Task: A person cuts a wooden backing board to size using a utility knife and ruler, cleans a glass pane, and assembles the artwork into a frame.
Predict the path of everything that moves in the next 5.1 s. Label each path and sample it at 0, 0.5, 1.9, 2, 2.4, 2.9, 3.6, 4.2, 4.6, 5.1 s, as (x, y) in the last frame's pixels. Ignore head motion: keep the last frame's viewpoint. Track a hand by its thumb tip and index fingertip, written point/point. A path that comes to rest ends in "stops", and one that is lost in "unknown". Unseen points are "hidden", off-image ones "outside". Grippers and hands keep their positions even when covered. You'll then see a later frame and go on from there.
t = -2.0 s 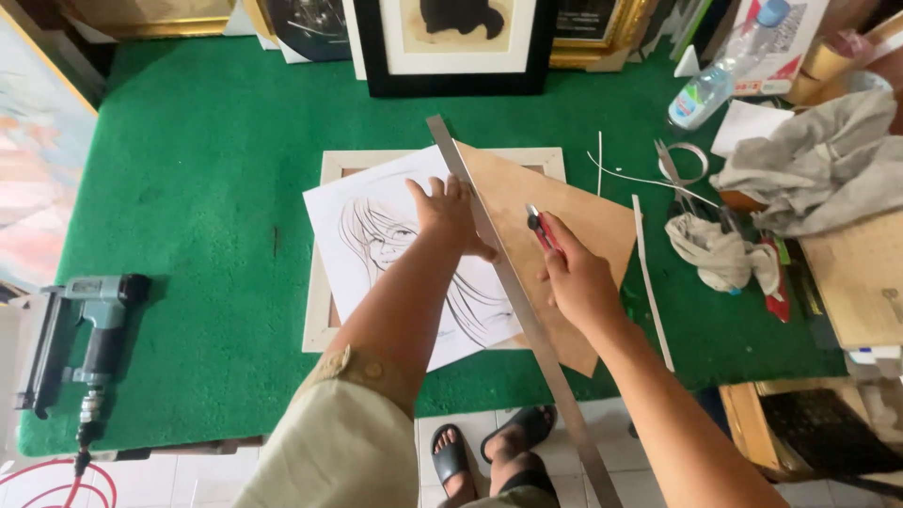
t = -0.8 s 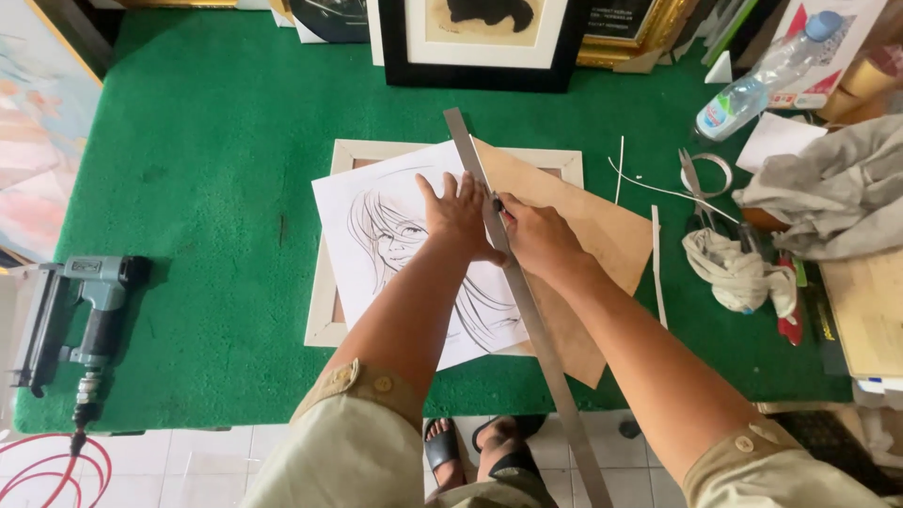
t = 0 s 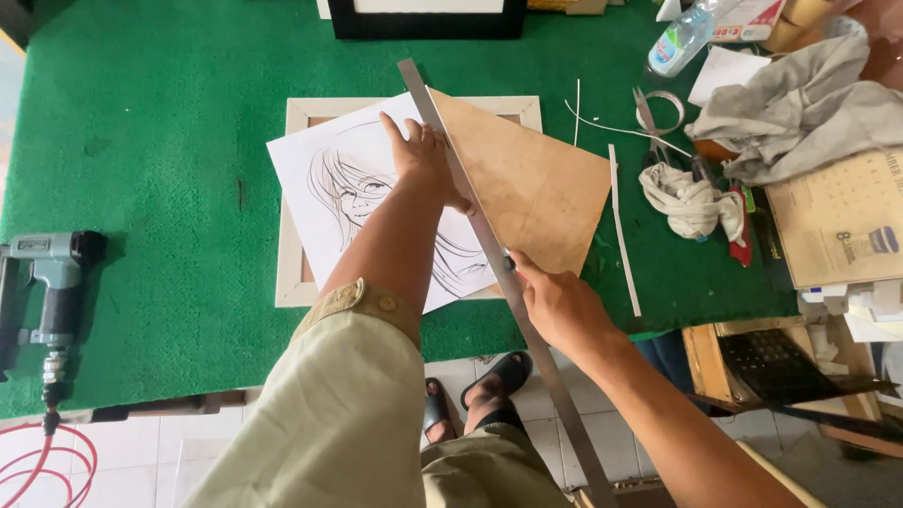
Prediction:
red utility knife: (514, 265) (529, 299) (457, 91) (446, 91) (433, 85) (428, 91) (477, 194) (513, 265) (567, 278) (524, 287)
long steel ruler: (502, 274) (505, 283) (482, 229) (481, 230) (480, 228) (481, 228) (494, 257) (500, 267) (499, 266) (509, 264)
right hand: (533, 287)/(512, 257) (551, 324)/(524, 289) (455, 113)/(469, 106) (452, 112)/(453, 84) (445, 105)/(432, 76) (443, 97)/(427, 81) (489, 204)/(469, 189) (532, 287)/(508, 258) (559, 301)/(558, 266) (526, 327)/(541, 301)

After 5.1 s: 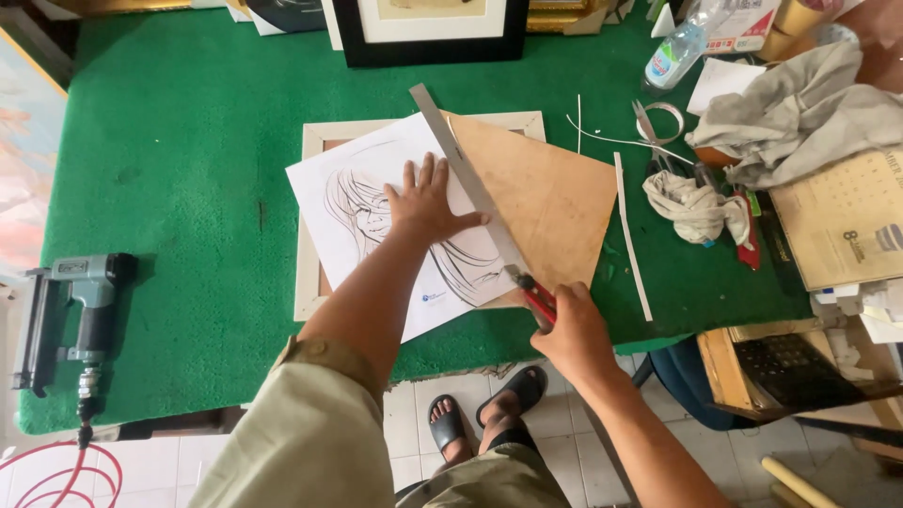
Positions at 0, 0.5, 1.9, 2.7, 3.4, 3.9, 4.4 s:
red utility knife: (536, 296) (558, 239) (591, 217) (590, 232) (525, 281) (494, 284) (500, 306)
long steel ruler: (521, 274) (549, 241) (582, 217) (581, 229) (531, 255) (515, 257) (510, 264)
portrait sketch on white paper: (399, 226) (403, 226) (439, 264) (455, 228) (408, 235) (405, 232) (403, 229)
left hand: (490, 217)/(444, 163) (487, 326)/(486, 249) (506, 289)/(493, 226) (482, 261)/(491, 202) (455, 234)/(432, 179) (464, 193)/(446, 160) (471, 196)/(441, 160)
right hand: (540, 335)/(553, 309) (552, 269)/(564, 266) (583, 250)/(589, 247) (578, 265)/(583, 259) (538, 290)/(538, 280) (509, 294)/(512, 281) (528, 313)/(518, 299)

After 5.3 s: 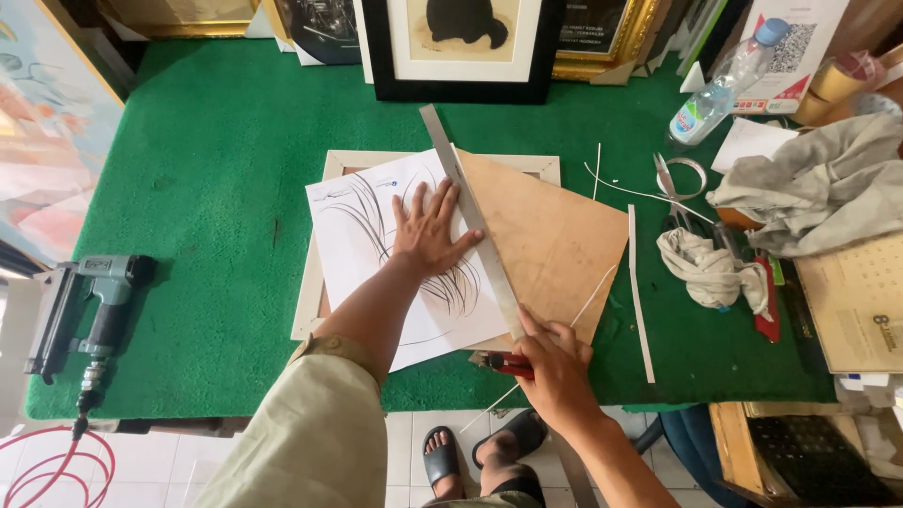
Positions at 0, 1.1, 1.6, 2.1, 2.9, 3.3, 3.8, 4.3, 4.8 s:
red utility knife: (506, 364) (497, 383) (488, 390) (494, 392) (502, 389) (502, 387) (505, 385) (505, 386) (523, 375)
right hand: (517, 370)/(523, 366) (517, 385)/(520, 380) (520, 396)/(516, 381) (515, 392)/(519, 389) (516, 393)/(522, 389) (519, 393)/(523, 389) (518, 393)/(526, 390) (520, 393)/(524, 386) (519, 386)/(537, 389)

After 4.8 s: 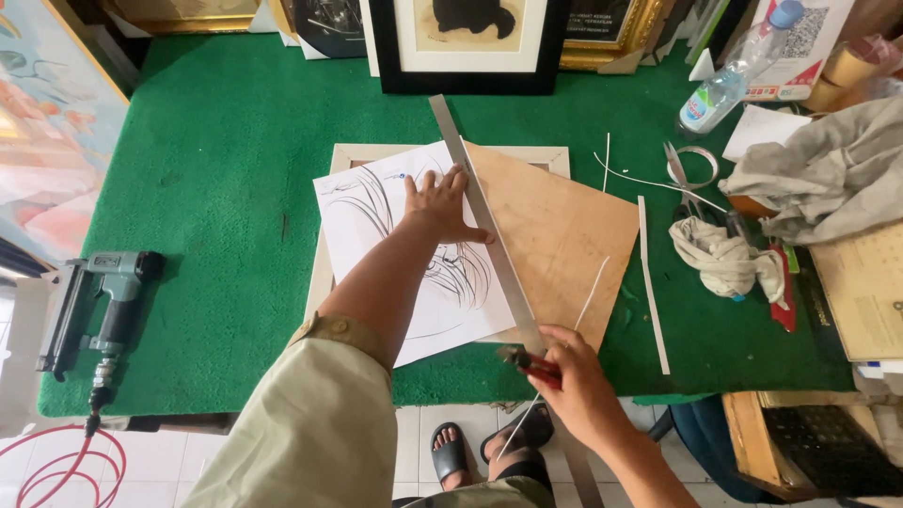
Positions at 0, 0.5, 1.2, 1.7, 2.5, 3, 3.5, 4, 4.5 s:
red utility knife: (535, 365) (503, 161) (472, 142) (477, 163) (507, 239) (527, 291) (543, 335) (576, 292) (478, 134)
long steel ruler: (521, 308) (509, 269) (503, 259) (506, 264) (517, 294) (519, 304) (521, 303) (516, 299) (503, 259)
right hand: (531, 377)/(549, 379) (498, 175)/(508, 161) (482, 152)/(470, 134) (486, 170)/(479, 153) (521, 254)/(507, 239) (542, 309)/(528, 285) (560, 364)/(544, 330) (583, 318)/(575, 274) (486, 147)/(476, 122)

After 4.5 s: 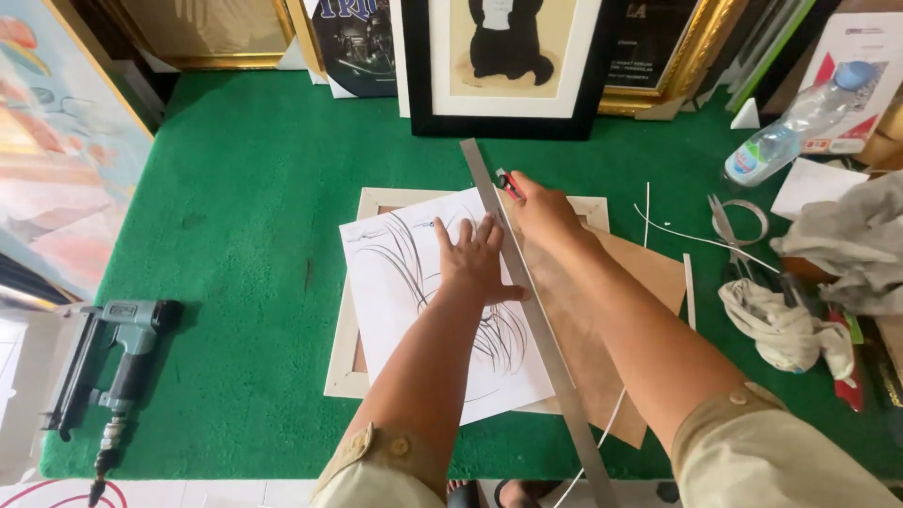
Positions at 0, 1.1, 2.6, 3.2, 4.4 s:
red utility knife: (512, 188) (543, 296) (639, 315) (747, 196) (526, 260)
long steel ruler: (539, 323) (549, 349) (553, 370) (549, 350) (543, 337)
portrait sketch on white paper: (443, 303) (441, 304) (443, 314) (444, 316) (449, 331)
left hand: (529, 296)/(501, 231) (531, 294)/(499, 232) (533, 305)/(499, 236) (536, 301)/(504, 230) (511, 261)/(490, 220)
right hand: (521, 202)/(509, 175) (550, 310)/(535, 289) (628, 342)/(639, 339) (694, 212)/(721, 221) (516, 274)/(539, 278)

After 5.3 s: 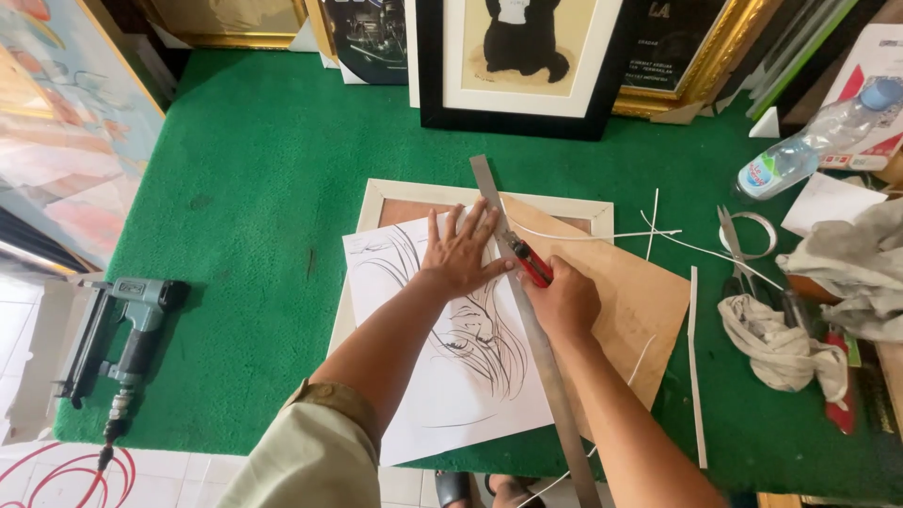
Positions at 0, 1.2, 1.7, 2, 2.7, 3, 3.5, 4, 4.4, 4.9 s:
red utility knife: (529, 261) (511, 213) (512, 233) (565, 244) (686, 205) (537, 332) (591, 334) (823, 450) outside outside
long steel ruler: (538, 337) (533, 336) (535, 342) (537, 341) (537, 351) (546, 375) (600, 368) (848, 445) outside outside
portrait sketch on white paper: (447, 330) (449, 331) (447, 329) (447, 328) (445, 327) (445, 329) (448, 318) (430, 301) stops
left hand: (515, 260)/(497, 211) (515, 269)/(494, 211) (513, 273)/(491, 213) (511, 273)/(491, 212) (515, 275)/(494, 215) (517, 278)/(492, 215) (526, 225)/(507, 220) outside outside outside/(896, 501)
right hand: (519, 278)/(541, 284) (520, 230)/(512, 199) (521, 253)/(510, 225) (554, 268)/(568, 229) (654, 224)/(666, 237) (526, 363)/(553, 359) (575, 368)/(588, 369) (775, 440)/(787, 464) outside outside

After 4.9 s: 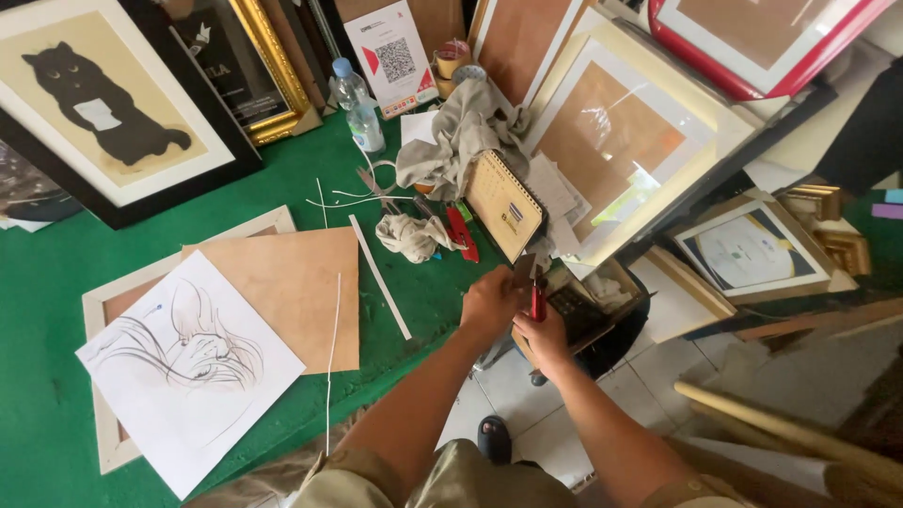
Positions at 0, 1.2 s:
red utility knife: (538, 299) (519, 293)
left hand: (518, 295)/(513, 289) (490, 285)/(492, 265)
right hand: (510, 314)/(522, 309) (495, 299)/(510, 293)

